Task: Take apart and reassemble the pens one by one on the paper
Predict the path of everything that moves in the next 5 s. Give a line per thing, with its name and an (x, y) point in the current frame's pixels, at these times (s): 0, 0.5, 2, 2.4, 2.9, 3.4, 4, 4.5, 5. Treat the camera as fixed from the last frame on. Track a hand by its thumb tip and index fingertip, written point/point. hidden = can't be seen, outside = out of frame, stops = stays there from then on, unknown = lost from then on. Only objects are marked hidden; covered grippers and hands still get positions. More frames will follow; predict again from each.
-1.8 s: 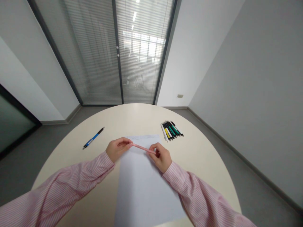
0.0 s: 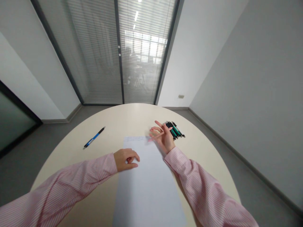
pink pen: (159, 135) (158, 134) (160, 133) (160, 133) (162, 140) (161, 147) (183, 118) (178, 129) (179, 129)
right hand: (164, 123)/(156, 123) (151, 134)/(149, 133) (151, 134)/(154, 139) (151, 135)/(155, 139) (159, 130)/(154, 133) (172, 130)/(167, 142) (189, 122)/(188, 123) (182, 131)/(180, 131) (161, 146)/(162, 150)

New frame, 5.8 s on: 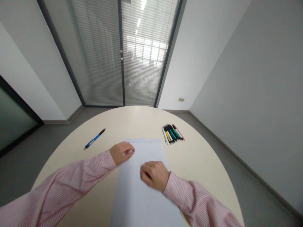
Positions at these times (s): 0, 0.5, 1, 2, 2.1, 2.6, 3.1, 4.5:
blue pen with black grip: (95, 139) (97, 140) (141, 147) (146, 145) (146, 145) (144, 147) (145, 146) (154, 154)
left hand: (131, 151)/(132, 151) (107, 134)/(104, 135) (132, 142)/(130, 141) (134, 149)/(133, 145) (133, 149)/(132, 145) (131, 148)/(128, 158) (132, 149)/(132, 147) (136, 156)/(136, 154)
right hand: (142, 172)/(146, 175) (144, 174)/(148, 178) (155, 148)/(150, 147) (154, 144)/(151, 144) (154, 144)/(151, 144) (152, 145)/(150, 145) (152, 145)/(150, 145) (145, 154)/(142, 151)

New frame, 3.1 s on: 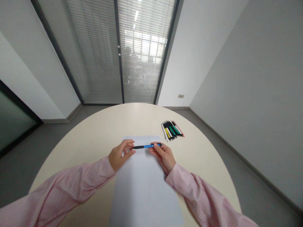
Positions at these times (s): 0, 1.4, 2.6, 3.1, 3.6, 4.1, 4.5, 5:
blue pen with black grip: (146, 146) (156, 155) (162, 153) (162, 152) (167, 151) (163, 152) (169, 147) (166, 148)
thin ink refill: hidden hidden (143, 153) (143, 154) (147, 148) (143, 152) (136, 147) (139, 154)
left hand: (133, 149)/(133, 147) (137, 157)/(138, 154) (130, 149)/(134, 142) (135, 154)/(138, 154) (133, 152)/(131, 155) (136, 153)/(137, 152) (130, 155)/(132, 154) (138, 168)/(139, 165)
right hand: (154, 144)/(152, 144) (147, 154)/(144, 151) (152, 152)/(152, 152) (153, 153)/(152, 152) (157, 149)/(157, 149) (153, 152)/(153, 152) (159, 143)/(160, 141) (157, 143)/(154, 142)

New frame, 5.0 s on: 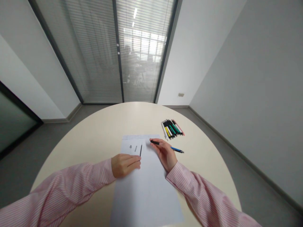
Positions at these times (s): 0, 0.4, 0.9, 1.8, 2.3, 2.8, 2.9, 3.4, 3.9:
blue pen with black grip: (168, 147) (156, 160) (150, 158) (151, 154) (151, 154) (154, 149) (154, 147) (155, 152) (153, 153)
thin ink refill: (141, 154) (141, 154) (141, 152) (141, 152) (141, 152) (141, 152) (141, 152) (140, 156) (128, 141)
left hand: (140, 167)/(141, 164) (139, 167)/(141, 164) (140, 167)/(141, 165) (129, 191)/(126, 192) (128, 189)/(125, 191) (140, 182)/(136, 180) (140, 167)/(143, 166) (141, 168)/(144, 167) (122, 138)/(121, 136)
right hand: (159, 143)/(155, 141) (152, 150)/(147, 145) (155, 151)/(145, 142) (140, 207)/(141, 205) (149, 157)/(147, 156) (151, 154)/(152, 153) (152, 153)/(156, 151) (154, 154)/(153, 149) (155, 156)/(154, 154)

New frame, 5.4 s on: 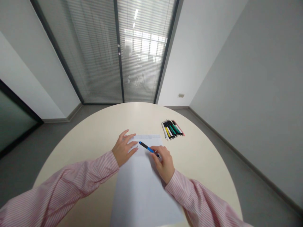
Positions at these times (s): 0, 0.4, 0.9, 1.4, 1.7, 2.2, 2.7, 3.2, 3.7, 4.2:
small pen spring: (136, 148) (136, 144) (137, 143) (137, 144) (139, 142) hidden hidden hidden hidden hidden
metal pen tip cone: (132, 145) (132, 145) (132, 145) (132, 146) (132, 147) (136, 146) (138, 150) stops
left hand: (137, 148)/(139, 144) (137, 143)/(136, 142) (135, 142)/(134, 139) (137, 147)/(138, 136) (134, 148)/(135, 145) (137, 147)/(136, 144) (137, 152)/(137, 150) stops

